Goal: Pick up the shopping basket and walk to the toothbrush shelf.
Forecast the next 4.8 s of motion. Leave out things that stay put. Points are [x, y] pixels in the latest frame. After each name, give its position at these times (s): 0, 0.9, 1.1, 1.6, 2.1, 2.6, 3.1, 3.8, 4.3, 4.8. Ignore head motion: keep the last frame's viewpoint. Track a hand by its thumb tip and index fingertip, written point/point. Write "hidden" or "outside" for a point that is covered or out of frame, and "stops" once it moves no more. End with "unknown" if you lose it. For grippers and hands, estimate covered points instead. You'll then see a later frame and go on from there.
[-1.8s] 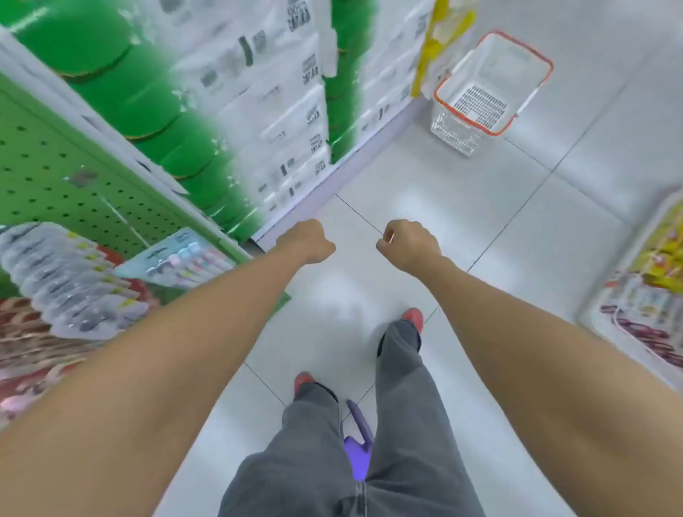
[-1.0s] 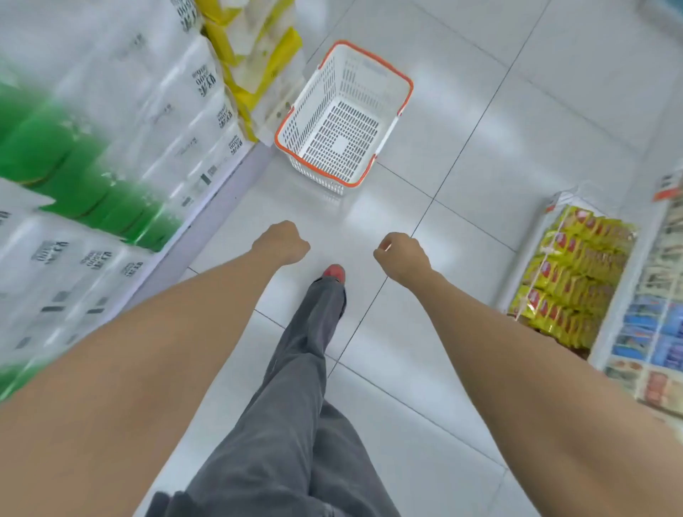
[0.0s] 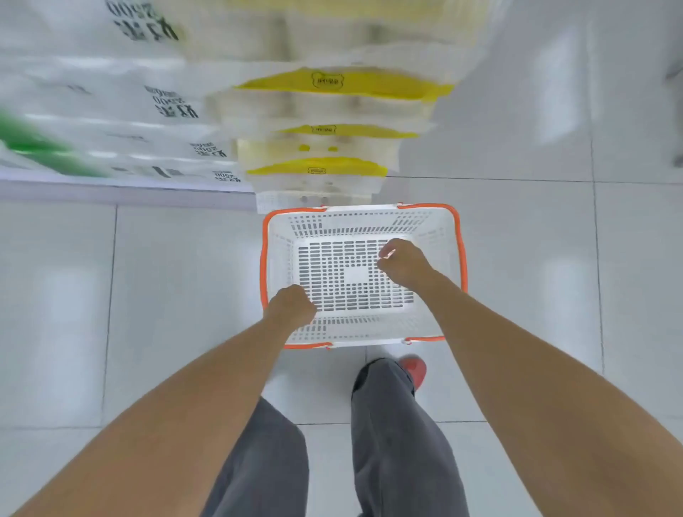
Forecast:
white shopping basket with orange handles: [361, 275] [327, 312] [268, 350] outside outside outside outside outside outside outside
left hand: [300, 311]/[301, 312] [296, 366]/[277, 367] [228, 411]/[194, 402] outside outside outside outside outside outside outside
right hand: [384, 263]/[380, 260] [373, 234]/[364, 221] [334, 248]/[327, 233] [9, 300]/outside outside outside outside outside outside outside

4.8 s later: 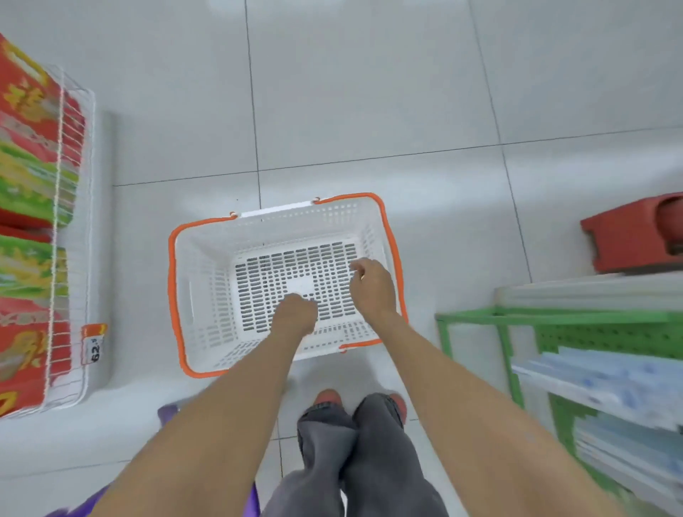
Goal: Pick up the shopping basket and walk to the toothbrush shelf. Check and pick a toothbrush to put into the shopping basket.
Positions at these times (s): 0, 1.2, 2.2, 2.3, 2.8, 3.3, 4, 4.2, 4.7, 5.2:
left hand: [309, 305]/[310, 312] [584, 406]/[585, 410] unknown
right hand: [360, 275]/[351, 263] [682, 513]/[678, 481] unknown

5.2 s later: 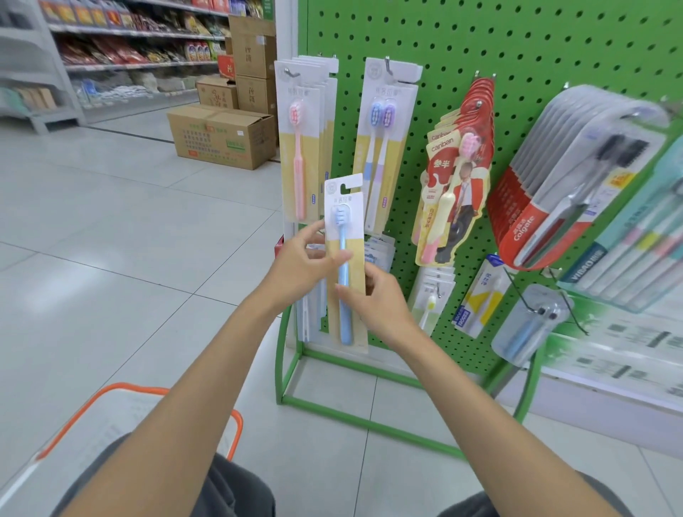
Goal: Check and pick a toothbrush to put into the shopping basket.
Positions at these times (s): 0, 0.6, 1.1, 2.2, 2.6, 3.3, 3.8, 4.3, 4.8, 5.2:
blue toothbrush in yellow and white pack: [345, 264] [336, 262] [347, 277] [371, 299] [324, 255] [252, 131] [282, 123] [293, 118] [269, 115] [269, 117]
pink toothbrush in yellow and white pack: [299, 149] [299, 149] [299, 149] [299, 149] [299, 149] [299, 149] hidden hidden hidden [310, 179]
left hand: [349, 250]/[337, 221] [326, 248]/[334, 225] [335, 268]/[345, 258] [368, 304]/[384, 255] [322, 213]/[328, 205] [244, 83]/[257, 80] [271, 96]/[292, 98] [257, 80]/[270, 78] [278, 75]/[284, 73] [280, 79]/[280, 77]
right hand: [334, 286]/[335, 272] [323, 310]/[319, 291] [350, 271]/[348, 258] [388, 256]/[383, 242] [335, 225]/[326, 224] [315, 76]/[314, 53] [316, 79]/[308, 53] [319, 77]/[313, 60] [321, 77]/[314, 76] [320, 78]/[312, 77]

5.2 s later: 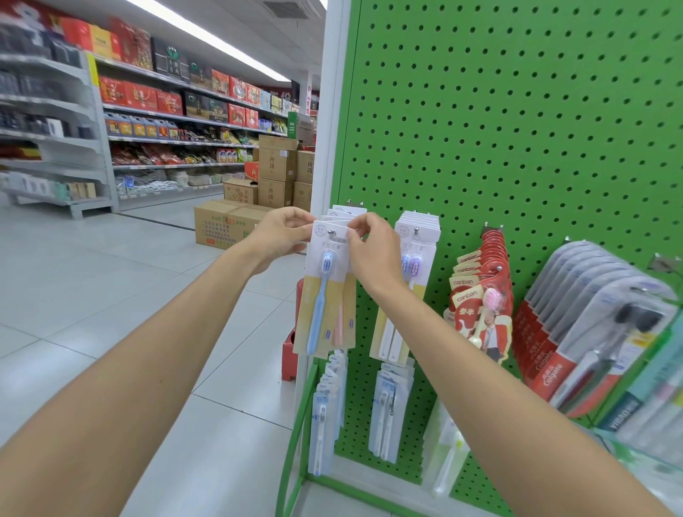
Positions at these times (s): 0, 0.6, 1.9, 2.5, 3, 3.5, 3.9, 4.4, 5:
pink toothbrush in yellow and white pack: [340, 314] [296, 268] [361, 481] [366, 480] [360, 441] [358, 430] [348, 420] [366, 472] [360, 476]
left hand: [318, 227]/[318, 226] [277, 220]/[282, 219] [362, 446]/[362, 451] [365, 452]/[368, 455] [350, 423]/[357, 423] [352, 413]/[358, 428] [344, 439]/[359, 414] [367, 467]/[384, 454] [372, 467]/[380, 462]
right hand: [354, 231]/[348, 230] [353, 233]/[346, 230] [395, 409]/[386, 423] [374, 431]/[377, 427] [351, 482]/[350, 484] outside outside/[353, 478] [374, 449]/[382, 420] [403, 409]/[385, 438]

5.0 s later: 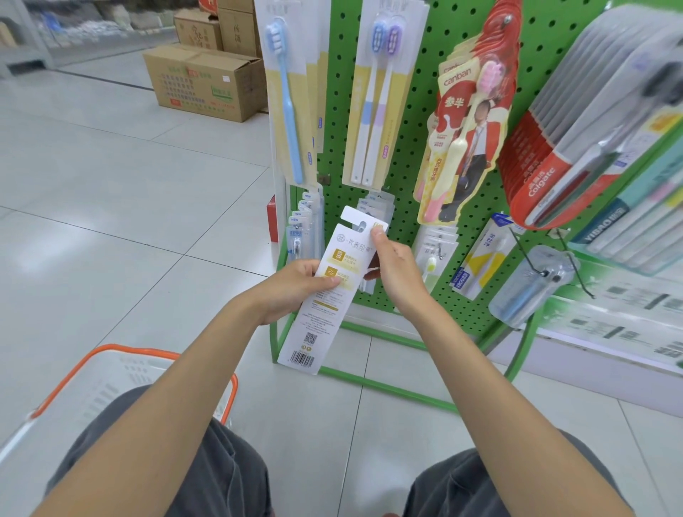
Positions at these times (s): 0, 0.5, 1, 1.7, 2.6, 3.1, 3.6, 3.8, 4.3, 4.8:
blue toothbrush in yellow and white pack: [286, 94] [286, 94] [286, 94] [292, 104] [285, 96] [273, 110] [273, 103] [271, 99] [272, 102] [282, 104]
pink toothbrush in yellow and white pack: [332, 291] [352, 261] [285, 195] [215, 69] [245, 67] hidden hidden hidden hidden hidden
left hand: [341, 280]/[350, 278] [352, 279]/[348, 230] [259, 117]/[275, 115] outside outside outside outside/[283, 1] outside outside outside
right hand: [374, 229]/[356, 259] [366, 199]/[348, 213] [306, 111]/[306, 101] outside outside outside outside outside outside outside

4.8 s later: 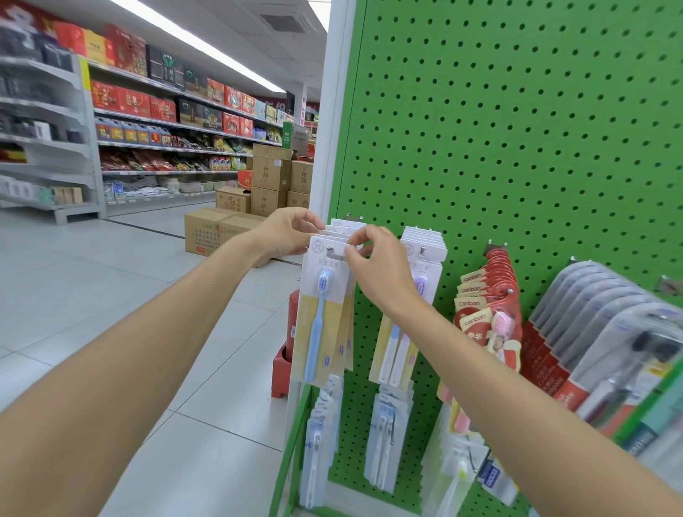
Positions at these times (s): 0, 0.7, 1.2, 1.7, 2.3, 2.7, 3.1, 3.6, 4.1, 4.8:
purple toothbrush in yellow and white pack: hidden [290, 290] [284, 399] [363, 515] [360, 497] [368, 494] [364, 494] outside outside outside
left hand: [323, 243]/[324, 234] [279, 224]/[284, 225] [283, 317]/[283, 316] [353, 439]/[358, 433] [349, 461]/[355, 450] [358, 452]/[364, 450] [363, 467]/[370, 452] [382, 493]/[390, 474] [379, 496]/[382, 479] [388, 500]/[394, 468]
right hand: [351, 246]/[348, 250] [355, 246]/[349, 247] [339, 320]/[331, 313] [373, 435]/[381, 448] [366, 508]/[357, 514] outside outside/[373, 485] [398, 492]/[395, 478] [393, 499]/[385, 488] [404, 459]/[376, 482]

